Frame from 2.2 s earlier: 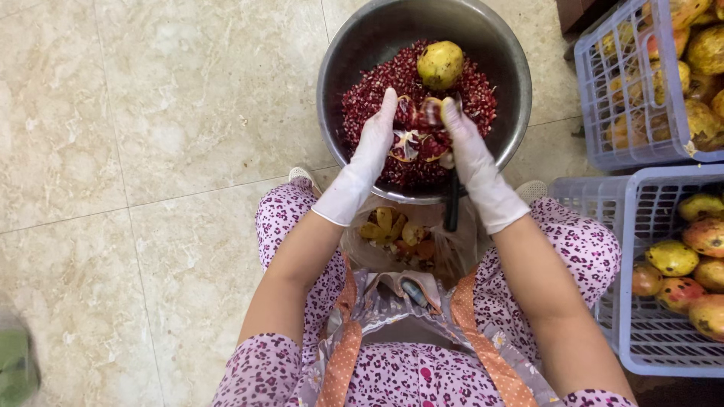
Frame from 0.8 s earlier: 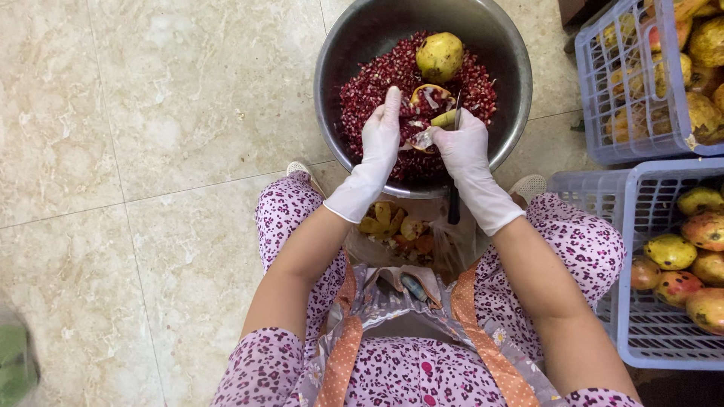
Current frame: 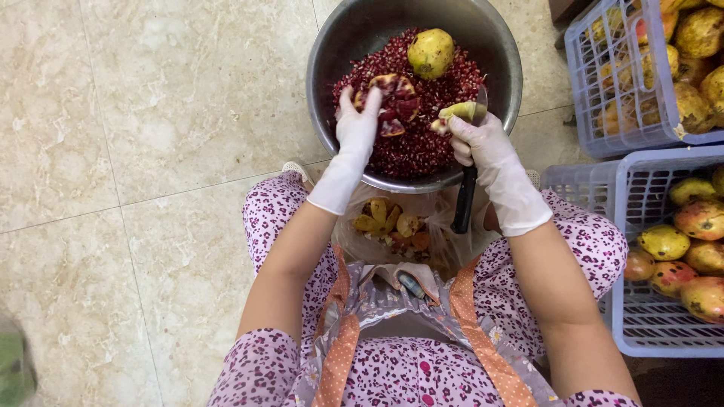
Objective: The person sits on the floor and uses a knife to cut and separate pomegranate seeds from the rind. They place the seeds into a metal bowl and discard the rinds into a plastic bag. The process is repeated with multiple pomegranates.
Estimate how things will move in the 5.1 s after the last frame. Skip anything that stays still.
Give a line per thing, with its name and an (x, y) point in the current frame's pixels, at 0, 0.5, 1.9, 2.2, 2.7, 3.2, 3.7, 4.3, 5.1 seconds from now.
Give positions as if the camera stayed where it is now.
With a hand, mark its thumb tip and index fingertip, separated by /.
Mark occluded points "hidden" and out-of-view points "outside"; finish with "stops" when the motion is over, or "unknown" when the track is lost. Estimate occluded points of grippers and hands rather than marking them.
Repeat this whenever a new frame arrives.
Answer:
black-handled knife: (471, 167) (464, 173) (460, 149) (458, 122) (454, 84) (439, 114) (429, 112) (413, 129) (421, 117)
split-open pomegranate: (389, 103) (368, 108) (367, 81) (380, 89) (387, 100) (396, 85) (396, 80) (399, 80) (410, 97)
left hand: (378, 90)/(354, 85) (429, 135)/(427, 135) (393, 92)/(360, 86) (388, 78)/(374, 83) (379, 97)/(387, 89) (383, 96)/(400, 86) (391, 86)/(401, 78) (395, 101)/(400, 97) (393, 85)/(403, 80)
right hand: (452, 118)/(446, 115) (440, 130)/(436, 128) (511, 106)/(453, 126) (468, 186)/(454, 132) (454, 138)/(480, 98) (423, 150)/(417, 152) (424, 147)/(418, 148) (424, 152)/(419, 156) (437, 135)/(427, 144)

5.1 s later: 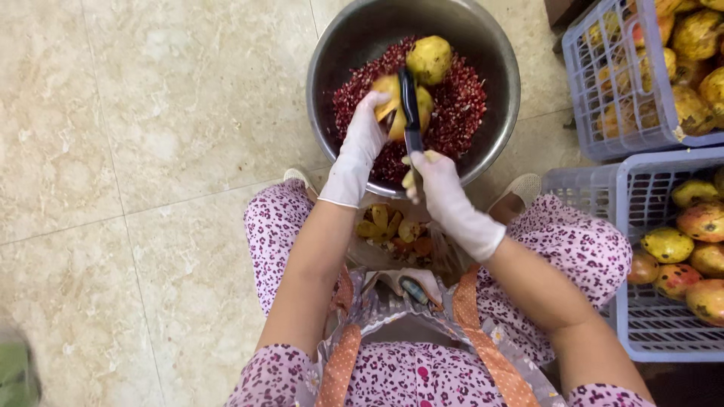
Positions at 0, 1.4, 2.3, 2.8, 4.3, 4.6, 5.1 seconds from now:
black-handled knife: (412, 127) (416, 135) (434, 116) (428, 123) (424, 125) (412, 140) (407, 140)
left hand: (384, 95)/(394, 89) (393, 108)/(403, 104) (404, 102)/(406, 98) (386, 105)/(397, 92) (387, 105)/(399, 99) stops
right hand: (428, 144)/(419, 153) (420, 166)/(411, 169) (434, 147)/(425, 148) (434, 147)/(423, 152) (416, 169)/(407, 180) stops

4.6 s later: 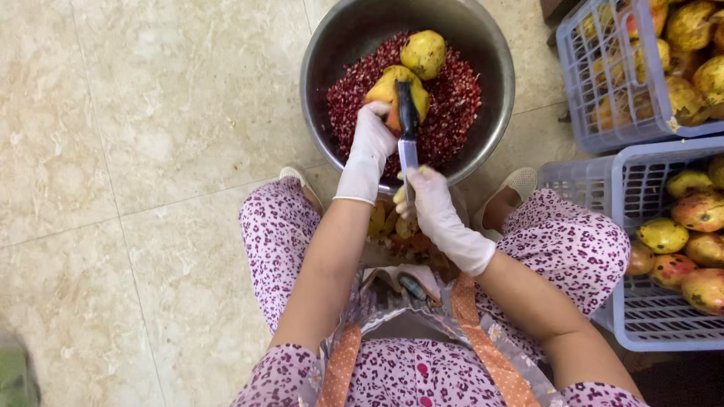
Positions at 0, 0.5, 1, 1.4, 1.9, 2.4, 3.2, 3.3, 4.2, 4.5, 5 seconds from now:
black-handled knife: (407, 138) (402, 138) (416, 125) (420, 126) (414, 126) (410, 134) (408, 136) (407, 140) (441, 106) (416, 120) (422, 119)
left hand: (384, 107)/(394, 98) (384, 102)/(394, 100) (387, 106)/(392, 97) (391, 96)/(393, 96) (377, 105)/(389, 92) (384, 103)/(397, 98) (388, 104)/(400, 97) (388, 104)/(402, 94) (395, 95)/(399, 95) (387, 94)/(394, 88) (388, 110)/(393, 89)
right hand: (418, 168)/(408, 176) (414, 169)/(403, 176) (420, 158)/(412, 166) (434, 150)/(420, 157) (429, 152)/(418, 161) (419, 162)/(408, 171) (415, 170)/(403, 177) (416, 169)/(403, 176) (431, 152)/(418, 157) (437, 147)/(421, 154) (431, 149)/(416, 159)

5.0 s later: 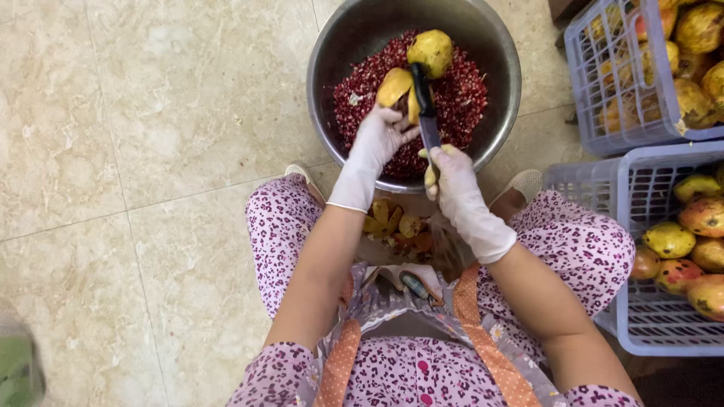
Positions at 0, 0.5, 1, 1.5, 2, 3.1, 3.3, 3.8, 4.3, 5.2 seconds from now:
black-handled knife: (428, 119) (409, 136) (409, 135) (423, 121) (421, 120) (404, 132) (429, 119) (428, 114) (442, 108) (452, 96)
split-open pomegranate: (402, 94) (398, 109) (398, 108) (397, 97) (399, 97) (380, 88) (381, 88) (383, 89) (394, 102) (391, 99)
left hand: (394, 110)/(399, 89) (383, 97)/(401, 91) (390, 100)/(408, 89) (388, 99)/(406, 89) (387, 96)/(400, 89) (375, 94)/(384, 89) (377, 97)/(387, 91) (380, 98)/(386, 96) (381, 95)/(391, 87) (384, 102)/(396, 98)
right hand: (436, 149)/(421, 158) (423, 171)/(414, 174) (425, 164)/(413, 169) (424, 169)/(412, 173) (424, 170)/(414, 172) (417, 171)/(408, 182) (423, 167)/(412, 176) (431, 158)/(418, 167) (446, 144)/(432, 155) (428, 155)/(417, 169)

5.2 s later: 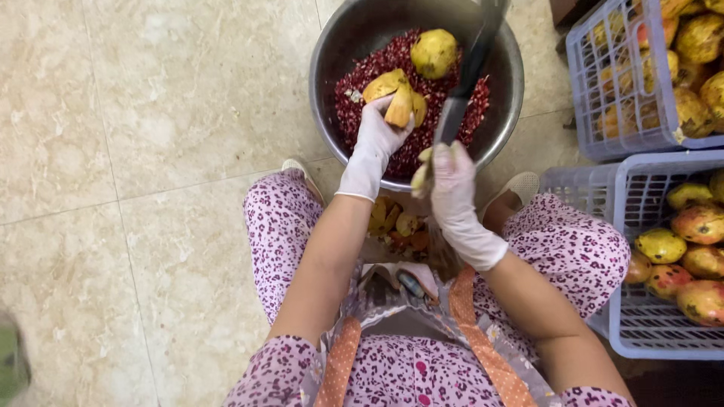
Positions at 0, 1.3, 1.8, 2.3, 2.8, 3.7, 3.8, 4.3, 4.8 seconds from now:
black-handled knife: (458, 96) (434, 114) (425, 128) (418, 135) (440, 123) (421, 127) (473, 100) (551, 111) (580, 135)
split-open pomegranate: (395, 97) (401, 93) (399, 102) (397, 104) (401, 108) (394, 98) (393, 93) (395, 117) (404, 172)
left hand: (388, 100)/(400, 97) (394, 106)/(403, 96) (390, 110)/(397, 106) (392, 121)/(393, 110) (388, 137)/(390, 126) (394, 93)/(374, 53) (389, 90)/(368, 56) (381, 105)/(391, 128) (392, 185)/(399, 195)
right hand: (432, 154)/(420, 168) (427, 164)/(417, 175) (438, 161)/(423, 171) (424, 168)/(415, 177) (453, 151)/(442, 161) (436, 157)/(424, 167) (446, 153)/(431, 163) (473, 129)/(470, 127) (509, 121)/(508, 119)

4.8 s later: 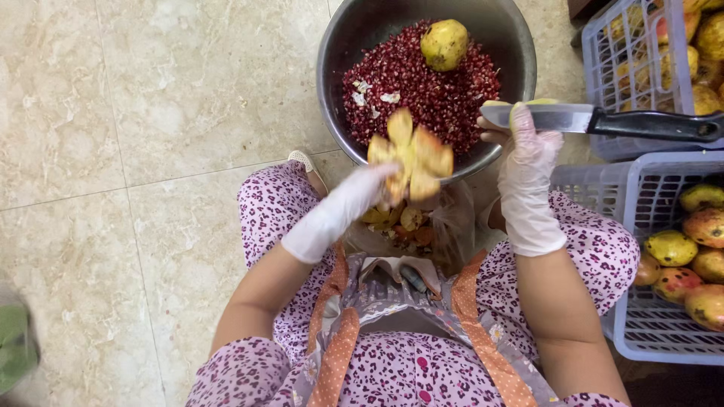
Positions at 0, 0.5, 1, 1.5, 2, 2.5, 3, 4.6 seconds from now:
black-handled knife: (595, 120) (583, 126) (597, 128) (563, 165) (503, 179) (497, 176) (501, 177) (483, 174)
split-open pomegranate: (408, 156) (385, 215) stops
left hand: (397, 169)/(403, 181) (389, 179)/(391, 168) (368, 84)/(368, 83) (387, 84)/(387, 81) (379, 90)/(383, 91) (370, 74)/(378, 74) (379, 71)/(379, 69) (379, 125)/(379, 121)
right hand: (520, 104)/(520, 102) (507, 110)/(504, 107) (520, 115)/(514, 112) (501, 120)/(494, 97) (507, 104)/(486, 94) (508, 108)/(492, 90) (509, 114)/(494, 93) (465, 182)/(440, 145)

